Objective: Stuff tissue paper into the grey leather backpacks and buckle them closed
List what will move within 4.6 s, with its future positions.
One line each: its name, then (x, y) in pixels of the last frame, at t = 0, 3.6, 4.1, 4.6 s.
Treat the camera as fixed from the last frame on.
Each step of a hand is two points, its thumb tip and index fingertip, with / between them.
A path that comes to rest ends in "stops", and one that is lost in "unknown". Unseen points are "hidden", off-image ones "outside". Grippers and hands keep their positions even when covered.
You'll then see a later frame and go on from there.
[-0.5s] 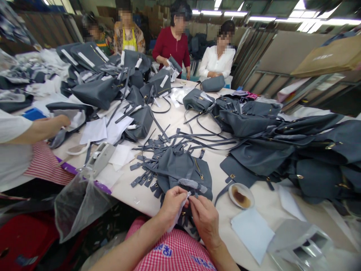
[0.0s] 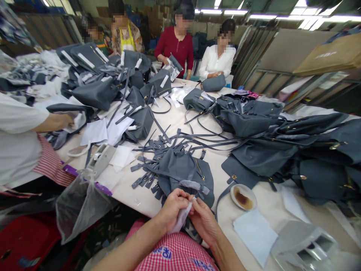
grey leather backpack with gold buckle: hidden (206, 166) (165, 171) (182, 173)
left hand: (192, 204)/(185, 197) (171, 144)/(177, 146) (154, 180)/(159, 175) (188, 207)/(191, 201)

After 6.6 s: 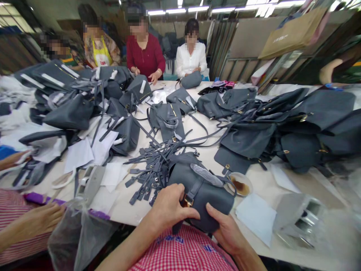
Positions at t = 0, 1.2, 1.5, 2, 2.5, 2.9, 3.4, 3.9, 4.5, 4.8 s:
grey leather backpack with gold buckle: (200, 192) (202, 194) (202, 194) (201, 193) (199, 191) (197, 189) (194, 186) (195, 186) (193, 185) (200, 182)
left hand: (198, 216)/(181, 202) (197, 211)/(188, 201) (194, 207)/(187, 201) (191, 204)/(185, 203) (185, 201)/(189, 205) (179, 197)/(185, 200) (172, 190)/(176, 193) (172, 187)/(176, 192) (174, 190)/(177, 191) (146, 187)/(147, 187)
right hand: (206, 203)/(200, 191) (209, 204)/(202, 192) (207, 202)/(201, 194) (208, 201)/(205, 187) (205, 202)/(204, 188) (203, 198)/(204, 185) (197, 193)/(197, 183) (199, 195)/(199, 184) (197, 194)/(198, 187) (204, 187)/(206, 180)

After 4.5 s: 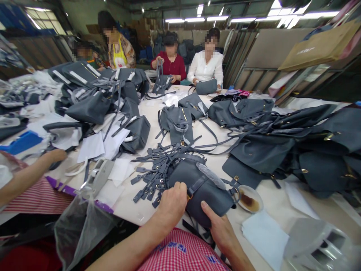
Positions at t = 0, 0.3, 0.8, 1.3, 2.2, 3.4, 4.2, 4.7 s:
grey leather backpack with gold buckle: (200, 191) (208, 189) (211, 189) (206, 187) (210, 180) (219, 173) (213, 178) (213, 179)
left hand: (181, 193)/(184, 195) (153, 185)/(153, 186) (161, 195)/(163, 197) (196, 169)/(197, 171) (208, 142)/(203, 144) (228, 181)/(244, 183) (234, 199)/(238, 200) (231, 198)/(237, 204)
right hand: (204, 201)/(205, 193) (214, 195)/(214, 187) (217, 195)/(220, 193) (263, 195)/(233, 188) (235, 200)/(234, 199) (242, 209)/(235, 204) (251, 203)/(242, 202) (246, 200)/(238, 201)

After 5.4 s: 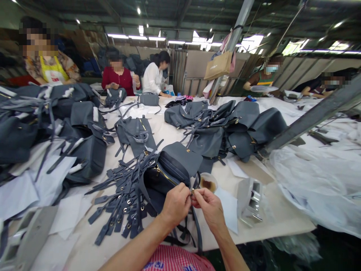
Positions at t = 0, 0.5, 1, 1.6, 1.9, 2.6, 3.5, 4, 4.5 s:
left hand: (186, 196)/(190, 201) (188, 194)/(187, 196) (188, 193)/(188, 194) (187, 197)/(192, 202) (188, 196)/(190, 205) (186, 194)/(187, 195) (180, 186)/(184, 183) (152, 189)/(153, 195) (132, 190)/(136, 186)
right hand: (194, 191)/(193, 196) (194, 194)/(196, 205) (196, 187)/(192, 187) (193, 191)/(194, 197) (193, 192)/(194, 199) (197, 201)/(195, 201) (200, 219)/(199, 217) unknown

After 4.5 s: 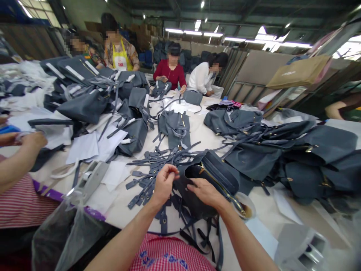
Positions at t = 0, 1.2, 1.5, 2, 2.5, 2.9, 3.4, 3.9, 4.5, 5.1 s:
grey leather backpack with gold buckle: (206, 184) (203, 186) (203, 186) (203, 185) (203, 184) (202, 185) (206, 190) (213, 199) (212, 202) (206, 206)
left hand: (177, 176)/(180, 175) (182, 201)/(182, 203) (185, 202)/(184, 202) (184, 202)/(185, 205) (161, 175)/(161, 182) (177, 172)/(177, 168) (213, 159)/(211, 153) (204, 169)/(201, 171) (203, 175)/(202, 179) (164, 197)/(164, 191)
right hand: (187, 187)/(187, 189) (189, 186)/(187, 189) (189, 187)/(187, 190) (189, 187)/(186, 190) (190, 187)/(184, 189) (186, 200)/(183, 196) (186, 218)/(184, 217) unknown

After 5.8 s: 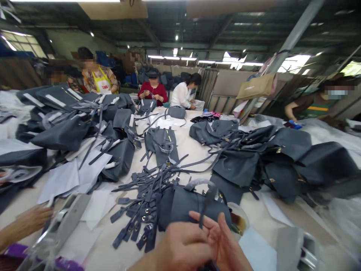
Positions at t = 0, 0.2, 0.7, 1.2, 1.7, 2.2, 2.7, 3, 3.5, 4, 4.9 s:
grey leather backpack with gold buckle: (193, 215) (193, 215) (193, 215) (200, 225) (198, 225) (199, 229) stops
grey leather tag strap with gold eyelet: (206, 209) (230, 239) (223, 237) (214, 220) (210, 210) (205, 215) (206, 220) (208, 222) (206, 220) (207, 225) (201, 246)
left hand: (199, 246)/(206, 257) (220, 259)/(223, 268) (217, 245)/(221, 256) (197, 187)/(201, 190) (211, 185)/(213, 190) (203, 221)/(201, 214) (203, 230)/(201, 226) (200, 230)/(200, 227) (200, 227)/(198, 225) (206, 240)/(202, 225) (205, 221)/(204, 224)
right hand: (214, 214)/(194, 218) (213, 220)/(207, 219) (227, 222)/(208, 219) (214, 214)/(206, 219) (206, 204)/(202, 209) (207, 236)/(202, 233) (208, 228)/(205, 211) (209, 229)/(212, 214) (210, 233)/(210, 220) (208, 232)/(212, 216) (204, 270)/(214, 262)

